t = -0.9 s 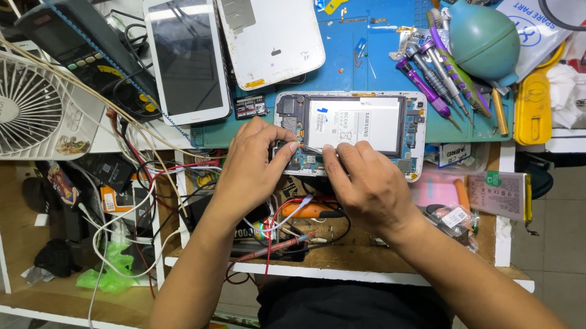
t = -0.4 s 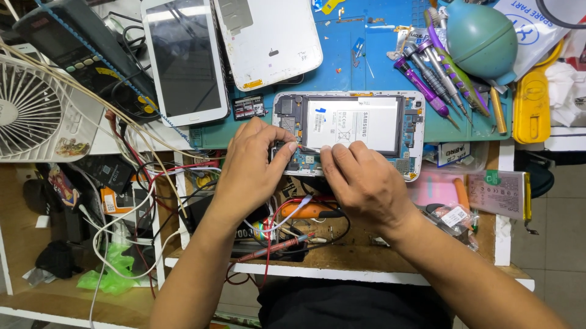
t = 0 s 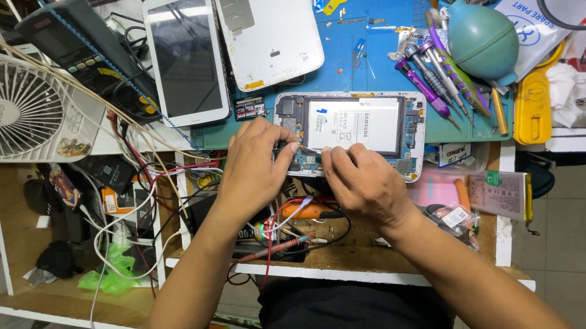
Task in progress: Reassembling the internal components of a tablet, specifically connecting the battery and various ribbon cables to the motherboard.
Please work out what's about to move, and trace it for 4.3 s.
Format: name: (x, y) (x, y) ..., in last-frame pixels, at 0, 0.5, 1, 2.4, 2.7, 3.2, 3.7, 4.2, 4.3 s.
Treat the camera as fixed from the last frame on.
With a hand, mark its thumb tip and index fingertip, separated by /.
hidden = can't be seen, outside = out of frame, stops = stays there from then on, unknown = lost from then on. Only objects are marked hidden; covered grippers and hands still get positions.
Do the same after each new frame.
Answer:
metal tweezers: (313, 150) (313, 151) (325, 149) (345, 133) (346, 134) (319, 152) stops
right hand: (322, 167)/(325, 156) (325, 163)/(326, 156) (341, 148)/(339, 146) (358, 141)/(356, 133) (358, 141)/(355, 134) (335, 154)/(334, 151) stops

